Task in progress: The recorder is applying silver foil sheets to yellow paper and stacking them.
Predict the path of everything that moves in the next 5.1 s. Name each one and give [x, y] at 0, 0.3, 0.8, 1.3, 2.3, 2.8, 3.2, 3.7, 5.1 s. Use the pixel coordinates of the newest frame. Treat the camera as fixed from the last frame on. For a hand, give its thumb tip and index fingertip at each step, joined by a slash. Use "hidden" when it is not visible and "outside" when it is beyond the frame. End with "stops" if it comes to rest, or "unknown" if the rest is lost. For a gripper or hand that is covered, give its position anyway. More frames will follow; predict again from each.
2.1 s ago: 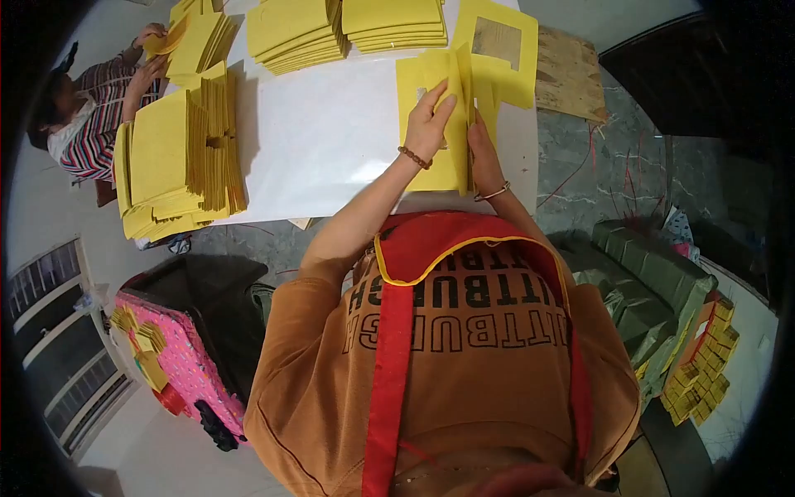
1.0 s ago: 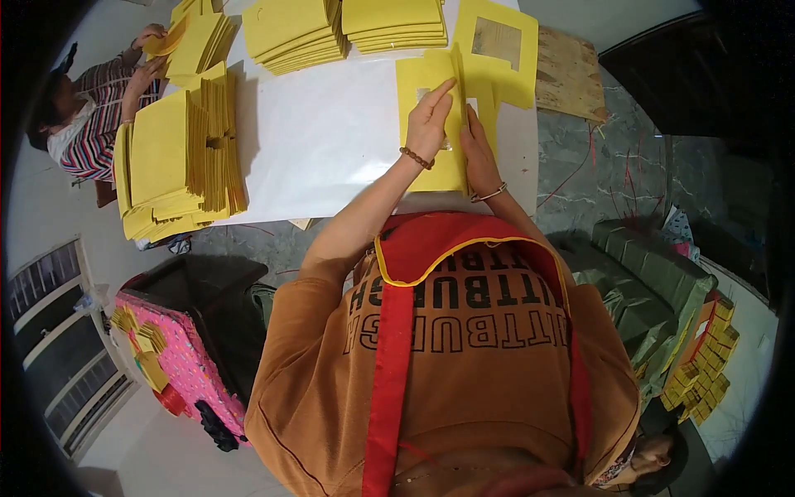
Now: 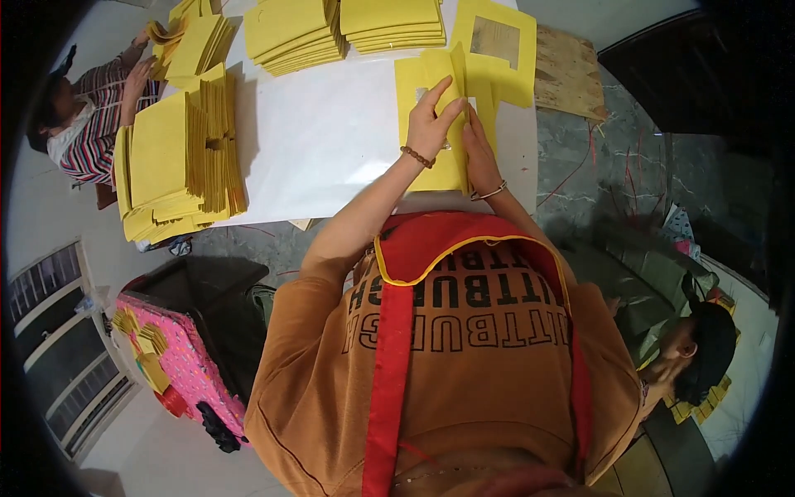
bundle of yellow sheets with silver foil: [434, 122] [434, 122] [434, 121] [433, 122] [434, 122] [434, 124] [442, 122] [448, 126] [446, 134]
left hand: [461, 102]/[449, 82] [465, 107]/[450, 82] [450, 103]/[444, 87] [462, 106]/[454, 88] [458, 104]/[454, 89] [446, 106]/[443, 106] [445, 94]/[432, 74] [411, 124]/[413, 99] [412, 133]/[401, 131]

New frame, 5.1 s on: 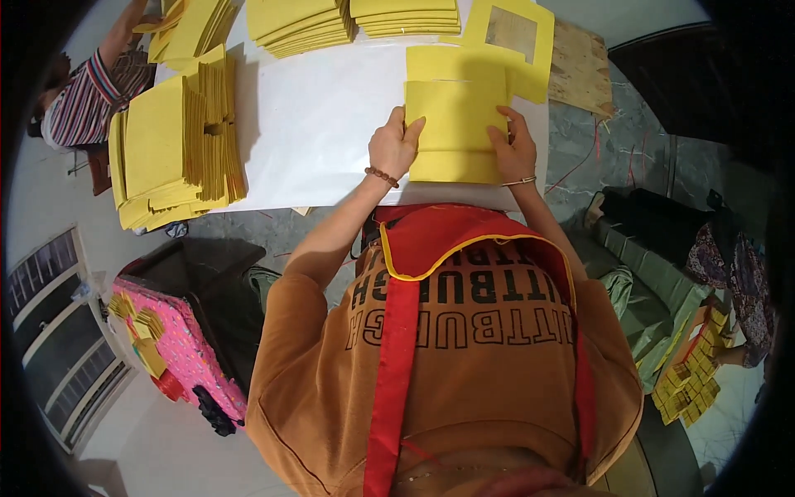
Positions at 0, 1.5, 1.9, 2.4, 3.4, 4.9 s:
bundle of yellow sheets with silver foil: [456, 124] [457, 127] [455, 119] outside outside outside
left hand: [421, 122]/[410, 119] [449, 158]/[465, 119] [445, 152]/[464, 126] [390, 20]/outside [420, 26]/[429, 2] [456, 93]/[451, 109]
right hand: [490, 129]/[499, 110] [451, 166]/[454, 136] [502, 150]/[497, 131] [483, 140]/[504, 118] [490, 140]/[510, 118] [463, 133]/[486, 102]

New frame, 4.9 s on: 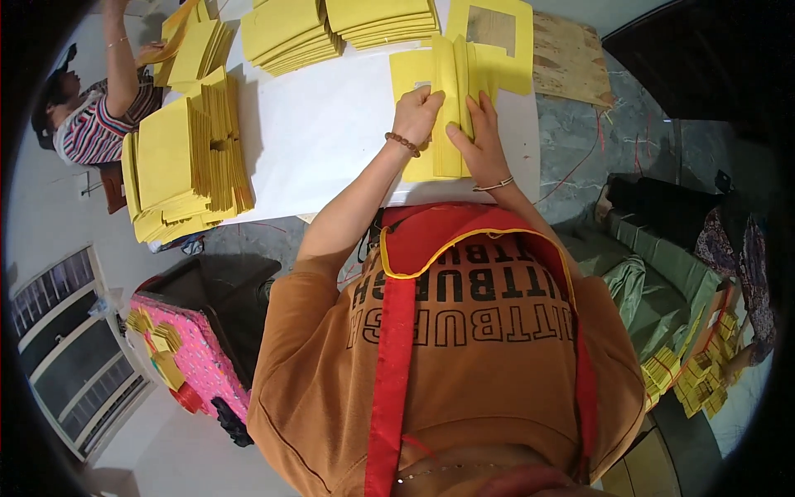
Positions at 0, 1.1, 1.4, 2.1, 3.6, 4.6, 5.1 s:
left hand: [442, 93]/[439, 109] [458, 98]/[456, 94] [455, 98]/[454, 91] [451, 97]/[453, 92] [459, 101]/[454, 86] [460, 100]/[449, 78] [444, 95]/[441, 77]
right hand: [450, 129]/[471, 98] [429, 136]/[455, 89] [429, 139]/[454, 89] [436, 137]/[460, 89] [433, 145]/[464, 92] stops

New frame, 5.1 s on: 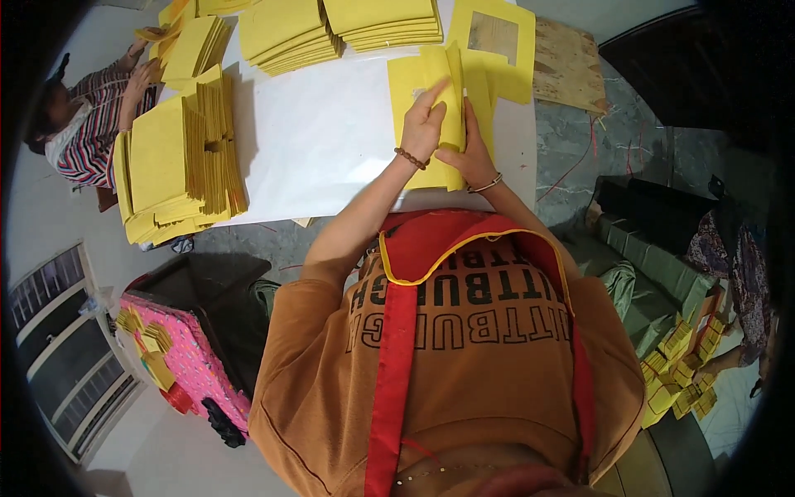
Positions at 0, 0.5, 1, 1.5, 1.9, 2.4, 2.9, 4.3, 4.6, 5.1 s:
left hand: [445, 102]/[442, 83] [460, 109]/[450, 87] [455, 104]/[449, 83] [453, 102]/[446, 80] [462, 107]/[453, 84] [456, 107]/[452, 90] [458, 111]/[453, 92] [455, 113]/[454, 99] [448, 114]/[447, 103] [464, 110]/[458, 94]
right hand: [433, 152]/[461, 101] [434, 152]/[463, 101] [430, 154]/[462, 101] [435, 151]/[461, 99] [432, 152]/[462, 101] [434, 151]/[463, 100] [438, 149]/[464, 100] [443, 146]/[468, 99] [473, 121]/[469, 100] [459, 127]/[469, 101]

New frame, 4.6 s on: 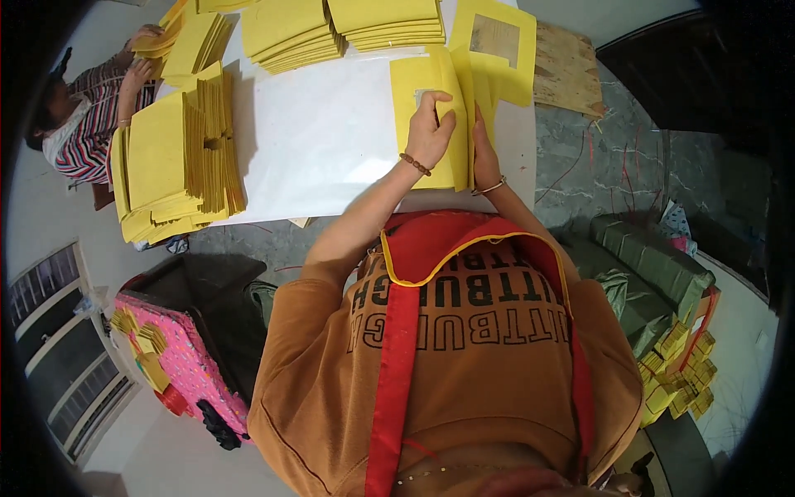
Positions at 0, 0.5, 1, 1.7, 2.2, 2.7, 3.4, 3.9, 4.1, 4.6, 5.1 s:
bundle of yellow sheets with silver foil: [435, 119] [434, 120] [434, 120] [441, 119] [449, 122] [446, 166] [439, 141] [441, 139] [440, 137] stops
left hand: [448, 115]/[448, 104] [464, 111]/[458, 95] [459, 111]/[456, 98] [449, 106]/[444, 93] [384, 118]/[395, 84] [422, 190]/[433, 175] [407, 152]/[405, 154] [408, 144]/[398, 136] [434, 142]/[432, 115] [452, 163]/[457, 131] [443, 164]/[455, 137]
right hand: [474, 122]/[469, 102] [459, 128]/[469, 103] [463, 129]/[471, 100] [479, 116]/[464, 108] [483, 127]/[476, 109] [511, 174]/[510, 149] [477, 148]/[482, 125] [475, 143]/[480, 121] [476, 145]/[481, 123] [448, 176]/[457, 142] [476, 154]/[484, 126]

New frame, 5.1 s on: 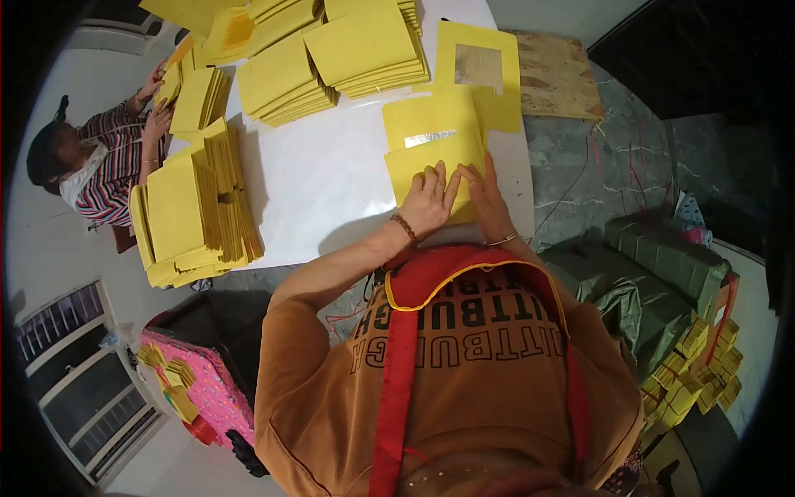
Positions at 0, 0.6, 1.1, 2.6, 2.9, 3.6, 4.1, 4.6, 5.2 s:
bundle of yellow sheets with silver foil: [437, 174] [355, 38] [369, 47] [366, 62] stops
bundle of yellow sheets with silver foil: [435, 152] [435, 152] [435, 152] [433, 166] stops
left hand: [443, 200]/[451, 172] [354, 60]/[369, 33] [386, 69]/[391, 49] [433, 148]/[435, 144] [448, 142]/[444, 139] [422, 142]/[430, 146] [429, 139]/[434, 142] [466, 154]/[449, 132] [435, 144]/[436, 138]
right hand: [472, 187]/[479, 157] [514, 176]/[509, 160] [511, 177]/[502, 167] [476, 180]/[484, 155] [448, 188]/[459, 158] [479, 147]/[468, 134] [458, 157]/[455, 138] [435, 193]/[445, 149] [471, 162]/[450, 157]

